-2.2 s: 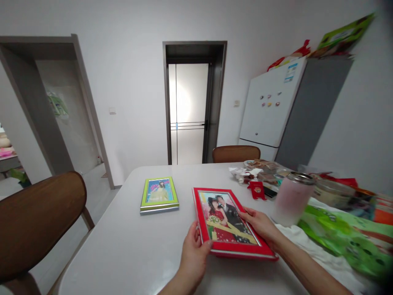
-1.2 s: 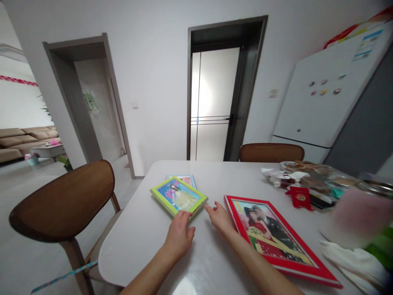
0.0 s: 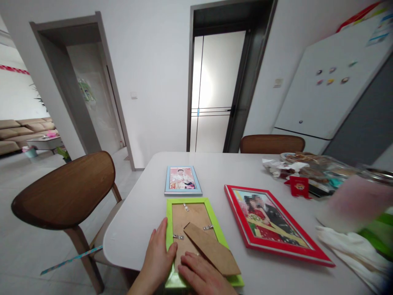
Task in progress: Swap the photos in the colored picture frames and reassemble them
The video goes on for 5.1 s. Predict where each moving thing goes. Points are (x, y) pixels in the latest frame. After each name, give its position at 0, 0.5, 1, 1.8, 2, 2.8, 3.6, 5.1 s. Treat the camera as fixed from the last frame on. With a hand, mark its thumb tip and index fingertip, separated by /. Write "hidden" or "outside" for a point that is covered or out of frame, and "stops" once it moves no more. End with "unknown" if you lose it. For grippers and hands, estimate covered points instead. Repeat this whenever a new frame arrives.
larger brown backing board with stand: (196, 235) (196, 235) (196, 235) (196, 235) (196, 233) (196, 229) (144, 236) (138, 234)
photo of woman in yellow dress: hidden hidden hidden hidden hidden hidden (193, 232) (169, 232)
left hand: (172, 243)/(167, 219) (173, 244)/(168, 219) (171, 244)/(167, 221) (173, 241)/(168, 218) (174, 241)/(168, 217) (177, 231)/(172, 215) (141, 230)/(138, 214) (154, 228)/(148, 212)
right hand: (191, 293)/(176, 270) (213, 224)/(207, 225) (176, 229)/(176, 234) (190, 213)/(184, 207) (203, 251)/(188, 240) (202, 238)/(195, 227) (219, 225)/(217, 205) (221, 232)/(216, 218)

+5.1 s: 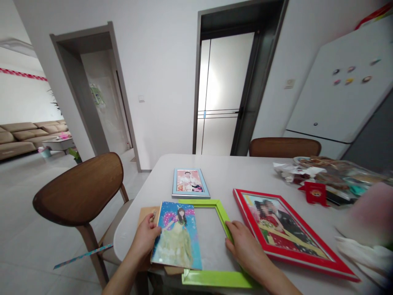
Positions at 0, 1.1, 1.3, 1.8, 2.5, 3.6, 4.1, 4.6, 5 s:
green picture frame: (210, 241) (208, 242) (210, 241) (209, 239) (208, 238) (209, 233) (210, 237) stops
larger brown backing board with stand: (149, 229) (149, 229) (149, 229) (149, 229) (152, 234) (208, 234) stops
photo of woman in yellow dress: (177, 234) (211, 236) (221, 236) (209, 233) (208, 235) hidden hidden hidden hidden
right hand: (231, 237)/(226, 223) (221, 217)/(221, 216) (225, 216)/(222, 212) (214, 215)/(213, 210) (163, 263)/(159, 236) (224, 224)/(218, 226) (225, 226)/(219, 230) (215, 218)/(210, 219) (199, 205)/(200, 208)

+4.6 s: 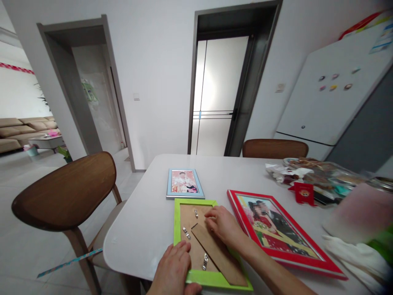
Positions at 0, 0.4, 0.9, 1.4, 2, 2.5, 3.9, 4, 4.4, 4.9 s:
green picture frame: (204, 240) (204, 241) (205, 243) (204, 239) (205, 239) (206, 241) (266, 210) (262, 206) stops
blue picture frame: (185, 183) (185, 183) (185, 183) (185, 183) (185, 183) (185, 183) (185, 183) (185, 183) (185, 187) (194, 237)
pink portrait photo with cream card back: (185, 182) (185, 182) (185, 182) (185, 182) (185, 182) (185, 182) (185, 182) (185, 182) (185, 185) (194, 233)
left hand: (196, 293)/(193, 265) (196, 294)/(193, 260) (198, 294)/(194, 255) (197, 294)/(195, 265) (196, 293)/(195, 268) (199, 292)/(199, 269) (244, 242)/(247, 213) (238, 235)/(238, 205) (197, 212)/(191, 198) (202, 279)/(202, 267)
right hand: (209, 219)/(204, 221) (193, 206)/(194, 209) (193, 205)/(195, 207) (188, 230)/(185, 233) (204, 258)/(198, 260) (223, 244)/(213, 234) (283, 209)/(279, 200) (279, 201)/(276, 195) (224, 224)/(217, 210) (224, 222)/(220, 208)

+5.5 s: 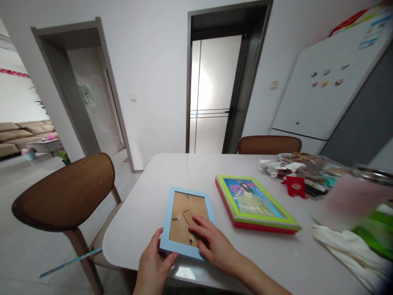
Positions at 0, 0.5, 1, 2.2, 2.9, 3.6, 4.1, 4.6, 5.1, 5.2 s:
blue picture frame: (189, 222) (193, 225) (194, 226) (192, 226) (195, 225) (198, 225) (196, 229) stops
smaller brown backing board with stand: (189, 219) (193, 222) (193, 222) (191, 222) (144, 229) (136, 228) stops
pink portrait photo with cream card back: hidden hidden hidden hidden (195, 223) (187, 211) (164, 226) (163, 216) (199, 221) (202, 225)
left hand: (174, 251)/(164, 230) (182, 262)/(184, 254) (185, 267)/(183, 252) (184, 255)/(181, 237) (134, 228)/(131, 218) (190, 236)/(191, 212) (151, 242)/(148, 233) (168, 246)/(170, 220) (175, 227)/(170, 215) (178, 239)/(174, 222)
right hand: (202, 242)/(188, 229) (193, 247)/(187, 247) (210, 217)/(203, 220) (198, 230)/(194, 221) (215, 225)/(212, 209) (211, 216)/(213, 198) (213, 223)/(209, 212) (175, 216)/(178, 197) (207, 212)/(210, 200) (210, 214)/(212, 199)

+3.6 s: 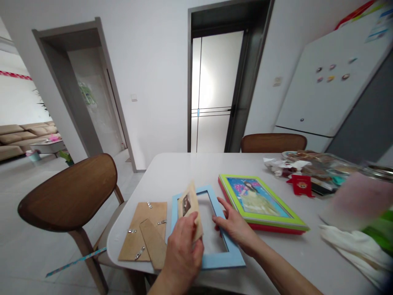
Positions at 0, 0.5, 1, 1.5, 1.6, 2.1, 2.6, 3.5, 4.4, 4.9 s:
smaller brown backing board with stand: (146, 231) (146, 231) (146, 231) (146, 231) (146, 231) (146, 231) (146, 231) (194, 225) (198, 223) (198, 223)
pink portrait photo with cream card back: (190, 211) (167, 226) (166, 216) (202, 221) (206, 225) (200, 226) (199, 227) hidden hidden hidden
left hand: (194, 237)/(194, 213) (154, 243)/(151, 234) (171, 247)/(173, 221) (179, 228)/(174, 215) (182, 240)/(178, 223) (189, 255)/(187, 234) (178, 257)/(180, 233) (189, 257)/(189, 233) (199, 266)/(198, 252) (197, 267)/(196, 252)
right hand: (214, 216)/(216, 198) (216, 223)/(213, 212) (178, 217)/(181, 198) (210, 213)/(214, 200) (213, 214)/(215, 199) (209, 213)/(207, 203) (202, 221)/(201, 210) (216, 248)/(204, 230) (217, 233)/(209, 225) (215, 218)/(211, 219)

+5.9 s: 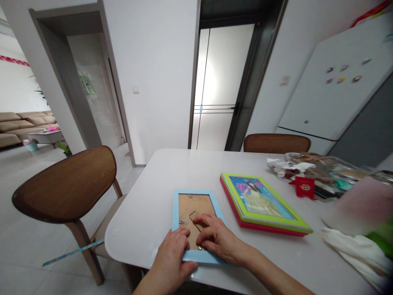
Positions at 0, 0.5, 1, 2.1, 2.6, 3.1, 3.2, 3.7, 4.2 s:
red picture frame with red-dress couple photo: (269, 229) (269, 229) (269, 229) (269, 229) (269, 229) (197, 196) (191, 192) (188, 190) hidden
green picture frame: (260, 200) (260, 200) (260, 200) (260, 200) (260, 200) (195, 193) (188, 190) (188, 186) hidden
blue picture frame: (200, 224) (200, 224) (202, 226) (246, 179) (265, 194) (199, 173) (190, 170) stops
smaller brown backing board with stand: (198, 220) (198, 220) (198, 220) (215, 181) hidden hidden hidden hidden hidden
pink portrait photo with cream card back: hidden hidden hidden (248, 177) (264, 191) (198, 171) (190, 169) stops
left hand: (192, 268)/(192, 252) (192, 267)/(192, 253) (190, 269)/(192, 253) (241, 198)/(213, 178) (248, 224)/(239, 201) (184, 195)/(183, 178) (178, 192)/(176, 177) (173, 176)/(162, 164) (201, 186)/(185, 165)
right hand: (203, 242)/(196, 245) (201, 248)/(196, 251) (193, 196)/(192, 198) (259, 187)/(249, 186) (289, 199)/(280, 196) (213, 178)/(212, 176) (205, 175)/(205, 173) (207, 176)/(213, 160) (204, 191)/(199, 171)

